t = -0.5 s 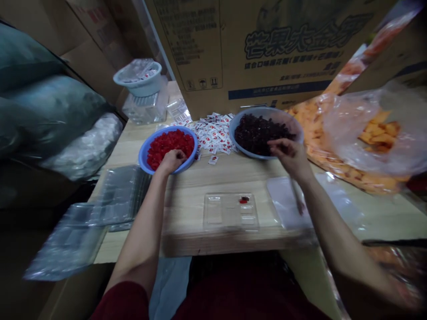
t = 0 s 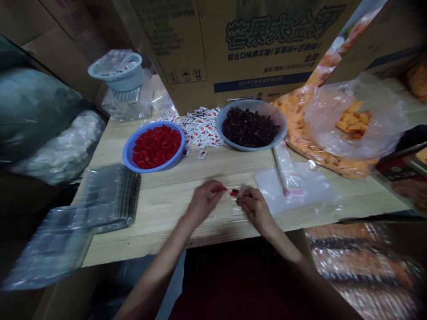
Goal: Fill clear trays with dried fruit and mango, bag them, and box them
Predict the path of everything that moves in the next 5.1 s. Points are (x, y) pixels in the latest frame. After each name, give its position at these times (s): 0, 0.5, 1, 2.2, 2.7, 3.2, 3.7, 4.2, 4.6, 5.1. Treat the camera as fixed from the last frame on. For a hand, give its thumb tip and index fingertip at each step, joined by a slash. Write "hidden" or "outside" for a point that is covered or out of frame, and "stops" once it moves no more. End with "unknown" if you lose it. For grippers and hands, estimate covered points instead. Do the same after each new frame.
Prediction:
red dried fruit piece: (225, 189) (234, 202) stops
red dried fruit piece: hidden hidden hidden (165, 154) (234, 204) (240, 213) (235, 211) stops
small white and red sachet: (202, 155) (202, 155) (202, 155) (202, 155) (202, 155) (202, 155) (206, 154) (219, 212) (215, 204) (216, 216)
left hand: (223, 189)/(224, 189) (188, 163)/(191, 161) (166, 159)/(169, 158) (171, 157)/(172, 156) (236, 206)/(235, 205) (236, 211)/(238, 210) (209, 156)/(206, 156) (219, 213)/(216, 209) (217, 216)/(220, 217) (214, 214)/(215, 218)
right hand: (241, 200)/(237, 202) (252, 184)/(247, 185) (230, 172)/(226, 173) (242, 196)/(236, 192) (259, 212)/(254, 207) (247, 214)/(240, 212) (246, 212)/(241, 205) (251, 214)/(244, 209) (223, 220)/(215, 211) (219, 217)/(212, 210)

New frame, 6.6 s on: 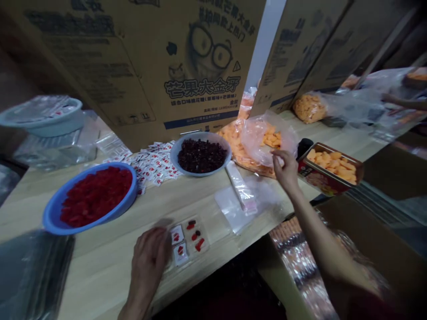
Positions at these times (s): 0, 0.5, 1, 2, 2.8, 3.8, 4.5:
orange mango piece: hidden hidden (275, 140) (179, 226) (167, 246) (155, 257) hidden

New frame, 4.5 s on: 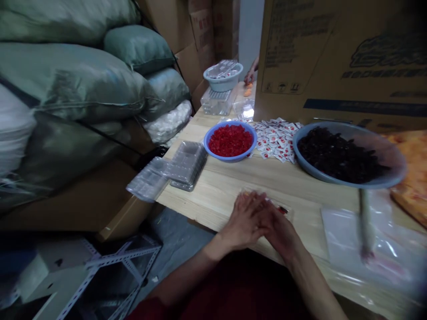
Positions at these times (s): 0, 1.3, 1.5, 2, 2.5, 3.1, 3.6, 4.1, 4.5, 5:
clear compartment tray: (268, 206) (268, 206) (268, 206) (268, 206) (268, 206) (268, 206) (268, 206) (263, 208) (267, 219) (273, 229)
clear tray lid: hidden (188, 163) (188, 163) (188, 162) (189, 162) (236, 195) (264, 211) (264, 207) (269, 218) (278, 228)
small white and red sachet: (261, 221) (261, 221) (261, 221) (261, 221) (261, 221) (261, 221) (261, 221) (261, 214) (265, 226) (273, 238)
small white and red sachet: (265, 205) (265, 205) (265, 205) (265, 205) (265, 205) (265, 205) (265, 205) (265, 201) (269, 210) (275, 217)
orange mango piece: hidden (248, 203) (248, 203) (248, 203) (248, 203) (248, 203) (248, 203) (249, 197) (251, 206) (256, 215)
orange mango piece: hidden (244, 211) (244, 211) (244, 211) (244, 211) (244, 211) (244, 211) (246, 207) (248, 217) (254, 229)
left hand: (266, 226)/(270, 204) (195, 162)/(193, 166) (196, 159)/(194, 164) (197, 158)/(194, 162) (197, 159)/(196, 161) (226, 216)/(229, 220) (242, 205)/(241, 196) (242, 200)/(247, 189) (251, 209)/(250, 201) (263, 223)/(262, 213)
right hand: (268, 202)/(253, 197) (271, 236)/(265, 219) (270, 246)/(265, 227) (270, 252)/(265, 232) (280, 259)/(275, 238) (259, 221)/(258, 204) (287, 231)/(295, 215) (284, 220)/(288, 206) (287, 227)/(302, 211) (301, 232)/(298, 217)

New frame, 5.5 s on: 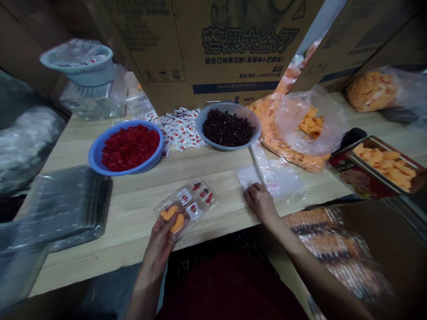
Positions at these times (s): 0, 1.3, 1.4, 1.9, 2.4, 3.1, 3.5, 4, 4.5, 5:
clear compartment tray: (188, 205) (193, 201) (195, 199) (217, 190) (216, 189) (230, 201) (234, 201) (238, 200) (244, 193) (246, 190)
clear tray lid: (188, 204) (194, 200) (195, 198) (218, 190) (217, 189) (232, 201) (235, 201) (240, 200) (246, 193) (249, 189)
clear plastic packaging bag: (267, 180) (266, 185) (266, 185) (269, 184) (269, 185) (267, 184) (266, 184) (266, 186) (256, 190) (252, 189)
small white and red sachet: (194, 211) (200, 207) (202, 204) (222, 195) (221, 193) (235, 210) (240, 209) (244, 207) hidden hidden
small white and red sachet: (185, 197) (191, 194) (193, 192) (213, 182) (212, 182) (228, 195) (232, 194) (235, 193) hidden hidden
orange mango piece: (169, 212) (176, 210) (179, 207) (199, 196) (198, 196) (214, 208) (218, 206) (221, 205) (228, 199) (235, 195)
orange mango piece: (178, 223) (185, 219) (187, 217) (207, 207) (208, 207) (222, 219) (227, 216) (230, 215) hidden hidden
left hand: (178, 216)/(176, 207) (186, 212)/(183, 204) (188, 210)/(184, 203) (208, 200)/(204, 192) (208, 199)/(203, 191) (223, 211)/(215, 201) (228, 209)/(222, 199) (231, 206)/(225, 200) (235, 202)/(232, 198) (234, 208)/(233, 206)
right hand: (247, 192)/(247, 195) (256, 177)/(258, 181) (256, 178)/(257, 180) (247, 181)/(247, 182) (245, 187)/(246, 189) (251, 186)/(249, 185) (250, 186)/(248, 187) (255, 196)/(254, 195) (242, 214)/(239, 219) (238, 218)/(239, 225)

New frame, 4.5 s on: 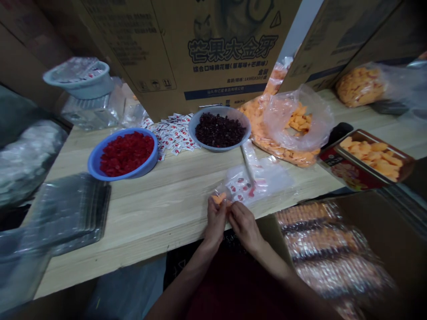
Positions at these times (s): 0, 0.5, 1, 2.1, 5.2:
clear compartment tray: (236, 191) (238, 188) (239, 195) (238, 212) hidden
clear tray lid: (236, 190) (238, 187) (239, 194) (238, 211) hidden
clear plastic packaging bag: (246, 188) (241, 186) (241, 193) (237, 210) hidden
left hand: (225, 199)/(223, 196) (224, 205)/(225, 204) (218, 207)/(217, 210) (225, 225)/(223, 197) (9, 273)/(4, 287)
right hand: (233, 211)/(229, 216) (227, 214)/(228, 221) (220, 234)/(224, 200) (250, 221)/(245, 206) unknown

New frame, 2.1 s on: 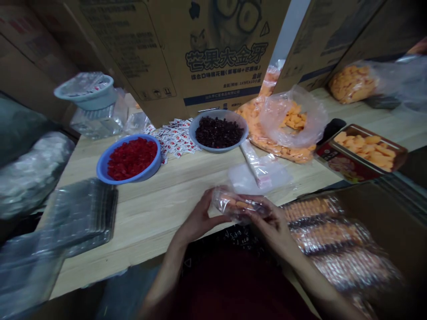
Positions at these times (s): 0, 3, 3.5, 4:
clear compartment tray: hidden (4, 284) outside outside
left hand: (227, 217)/(224, 193) (31, 270)/(27, 284) (28, 275)/(27, 280) outside

